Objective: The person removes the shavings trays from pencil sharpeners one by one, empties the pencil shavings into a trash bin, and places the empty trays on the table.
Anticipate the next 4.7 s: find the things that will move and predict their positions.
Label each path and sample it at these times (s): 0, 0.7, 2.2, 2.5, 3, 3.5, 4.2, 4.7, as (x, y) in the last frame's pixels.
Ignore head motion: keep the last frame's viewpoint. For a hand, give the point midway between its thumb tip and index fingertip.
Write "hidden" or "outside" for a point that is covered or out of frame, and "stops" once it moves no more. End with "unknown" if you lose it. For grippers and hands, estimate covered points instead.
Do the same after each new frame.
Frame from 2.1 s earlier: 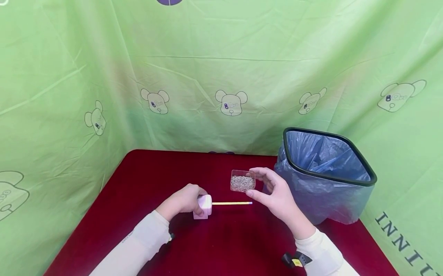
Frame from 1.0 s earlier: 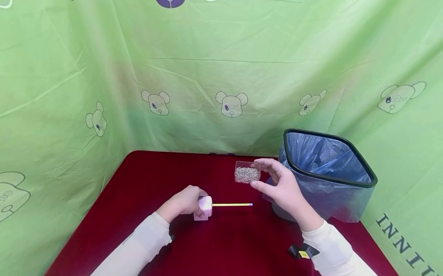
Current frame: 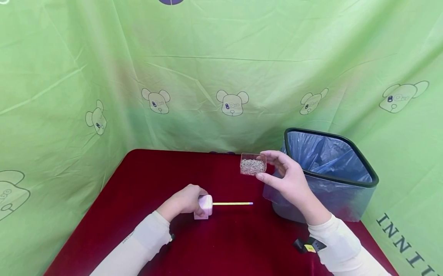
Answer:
clear plastic shavings tray: (253, 164) (258, 157) (272, 147) (274, 146) (281, 145) (285, 144) (292, 143) (298, 142)
right hand: (265, 165) (270, 159) (284, 147) (287, 146) (293, 145) (297, 144) (304, 144) (310, 143)

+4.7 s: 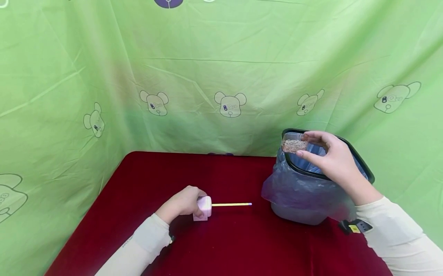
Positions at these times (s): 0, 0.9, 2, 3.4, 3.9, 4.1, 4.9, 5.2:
clear plastic shavings tray: (295, 143) (305, 142) (314, 145) (318, 147) (319, 148) (320, 148) stops
right hand: (307, 143) (318, 142) (324, 146) (326, 149) stops

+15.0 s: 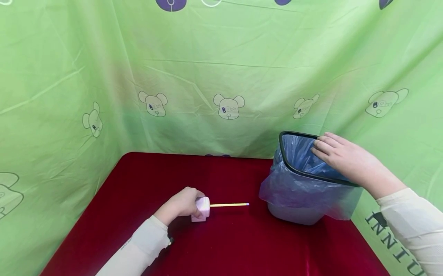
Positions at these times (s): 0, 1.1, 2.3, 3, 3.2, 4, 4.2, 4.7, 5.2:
clear plastic shavings tray: hidden hidden (323, 144) (322, 141) (321, 141) (319, 141) (317, 141) stops
right hand: (327, 152) (330, 146) (328, 145) (329, 141) (328, 142) (329, 141) (329, 140) stops

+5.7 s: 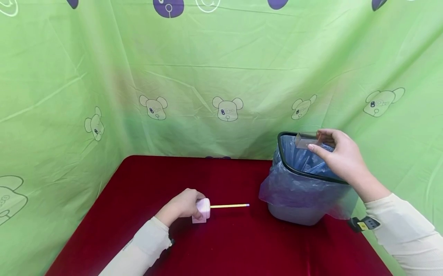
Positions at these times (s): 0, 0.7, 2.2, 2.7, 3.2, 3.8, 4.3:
clear plastic shavings tray: (307, 140) (295, 140) (279, 141) (273, 143) (268, 146) (264, 151) (257, 155)
right hand: (320, 137) (307, 136) (291, 138) (285, 140) (280, 144) (274, 149) (269, 155)

